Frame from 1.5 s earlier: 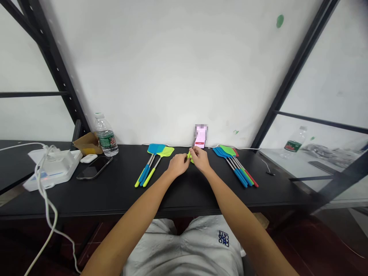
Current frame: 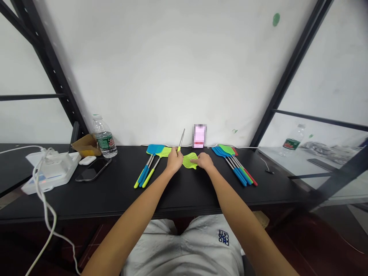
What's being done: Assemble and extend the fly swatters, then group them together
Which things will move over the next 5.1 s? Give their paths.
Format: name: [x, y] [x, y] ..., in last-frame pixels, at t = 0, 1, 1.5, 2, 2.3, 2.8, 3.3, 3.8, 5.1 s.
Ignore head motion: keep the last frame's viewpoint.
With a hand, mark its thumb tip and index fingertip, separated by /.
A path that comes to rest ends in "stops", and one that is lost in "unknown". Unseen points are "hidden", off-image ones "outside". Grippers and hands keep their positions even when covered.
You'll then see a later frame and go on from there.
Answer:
lime green fly swatter head: [190, 160] [210, 139] [212, 138] [211, 140] [212, 139] [209, 139] [209, 142] [209, 141] [218, 139]
telescopic metal swatter handle with lime grip: [179, 148] [186, 156] [188, 157] [188, 157] [188, 157] [187, 156] [186, 157] [187, 156] [190, 156]
left hand: [180, 151]/[181, 151] [186, 158]/[188, 160] [188, 159]/[189, 161] [188, 159]/[189, 162] [187, 160]/[189, 163] [186, 159]/[187, 163] [184, 159]/[186, 162] [186, 158]/[187, 161] [191, 158]/[191, 161]
right hand: [191, 161]/[198, 162] [211, 139]/[209, 142] [212, 139]/[210, 142] [209, 141]/[209, 144] [205, 141]/[206, 145] [201, 143]/[203, 146] [200, 145]/[203, 148] [199, 145]/[200, 149] [206, 142]/[205, 146]

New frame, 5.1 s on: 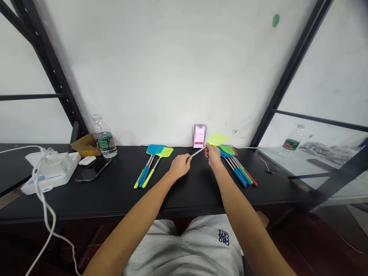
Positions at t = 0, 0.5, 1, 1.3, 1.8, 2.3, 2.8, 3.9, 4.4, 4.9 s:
lime green fly swatter head: [218, 140] [220, 140] [222, 140] [224, 140] [230, 141] [227, 145] [226, 145] [225, 139] stops
left hand: [191, 158]/[191, 161] [190, 158]/[191, 161] [189, 160]/[190, 164] [187, 161]/[188, 165] [181, 162]/[181, 165] [184, 162]/[184, 165] stops
right hand: [206, 142]/[206, 146] [207, 142]/[207, 146] [210, 142]/[210, 147] [212, 142]/[211, 146] [216, 142]/[214, 145] [215, 143]/[211, 145] [214, 143]/[211, 145] [212, 146]/[213, 151] stops

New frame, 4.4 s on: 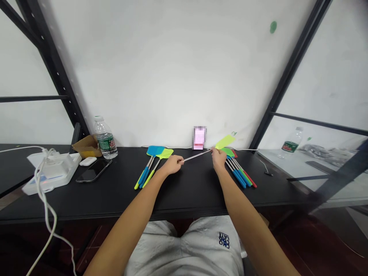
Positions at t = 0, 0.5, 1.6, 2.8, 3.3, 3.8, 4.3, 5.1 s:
lime green fly swatter head: [225, 142] [226, 141] [220, 143] [213, 144] [210, 146] [213, 147] [212, 144] [205, 142]
left hand: [182, 162]/[183, 166] [184, 164]/[184, 167] [187, 162]/[188, 166] [186, 161]/[186, 165] [186, 161]/[186, 165] [187, 162]/[186, 166] [187, 161]/[187, 166] [191, 156]/[187, 158]
right hand: [213, 147]/[212, 153] [212, 146]/[213, 151] [209, 144]/[206, 148] [202, 148]/[203, 153] [199, 150]/[198, 155] [205, 148]/[201, 152] [202, 147]/[200, 153] [188, 152]/[189, 161]

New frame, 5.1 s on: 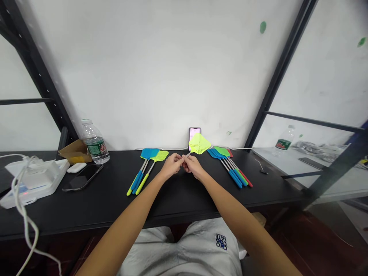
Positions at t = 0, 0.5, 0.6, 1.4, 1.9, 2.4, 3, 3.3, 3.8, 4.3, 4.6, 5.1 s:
lime green fly swatter head: [199, 143] [190, 142] [197, 138] [220, 149] stops
telescopic metal swatter handle with lime grip: [183, 160] [195, 169] [199, 168] [236, 172] stops
lime green fly swatter head: [160, 156] [160, 156] [160, 156] [160, 156] [161, 154] [168, 157] [179, 160] [179, 159] [183, 156] [187, 157] [188, 158] [189, 159]
telescopic metal swatter handle with lime grip: [146, 177] [146, 177] [146, 177] [146, 177] [144, 178] [151, 172] [168, 170] [168, 170] [171, 169] [173, 169] stops
left hand: [186, 158]/[182, 160] [185, 155]/[184, 162] [185, 156]/[183, 163] [185, 164]/[182, 169] [167, 162]/[166, 159] [161, 165]/[159, 162] [173, 167]/[171, 166] [173, 166]/[171, 165] [176, 165]/[175, 169] [178, 166]/[178, 170] [180, 166]/[179, 170] [181, 167]/[180, 173]
right hand: [182, 155]/[184, 163] [189, 150]/[192, 159] [195, 149]/[197, 158] [226, 159]/[228, 159] [212, 155]/[213, 158] [185, 163]/[186, 167] [187, 162]/[187, 166] [189, 160]/[188, 164] [192, 158]/[192, 161] [194, 156]/[195, 157] [195, 156]/[196, 156] [196, 156]/[197, 155]

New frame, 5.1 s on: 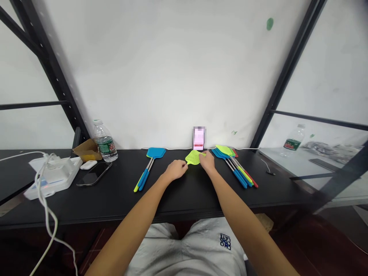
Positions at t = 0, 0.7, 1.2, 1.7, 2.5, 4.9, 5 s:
telescopic metal swatter handle with lime grip: [179, 169] [179, 168] [179, 169] [179, 168] [179, 168] [189, 160] [190, 160]

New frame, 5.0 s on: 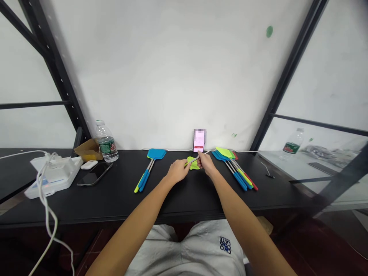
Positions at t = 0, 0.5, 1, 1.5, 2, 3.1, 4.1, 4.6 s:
telescopic metal swatter handle with lime grip: [190, 162] [192, 160] [200, 154] [198, 157] [192, 159] [186, 166] [192, 165] [192, 162]
left hand: [190, 163]/[187, 168] [190, 163]/[186, 168] [180, 162]/[176, 166] [178, 165]/[175, 166] [188, 158]/[185, 157] [190, 163]/[191, 168] [195, 164]/[191, 172] [190, 164]/[188, 167]
right hand: [198, 150]/[200, 158] [204, 148]/[207, 156] [212, 148]/[211, 155] [207, 148]/[207, 156] [196, 150]/[196, 161] [188, 157]/[194, 165] [198, 149]/[204, 157] unknown

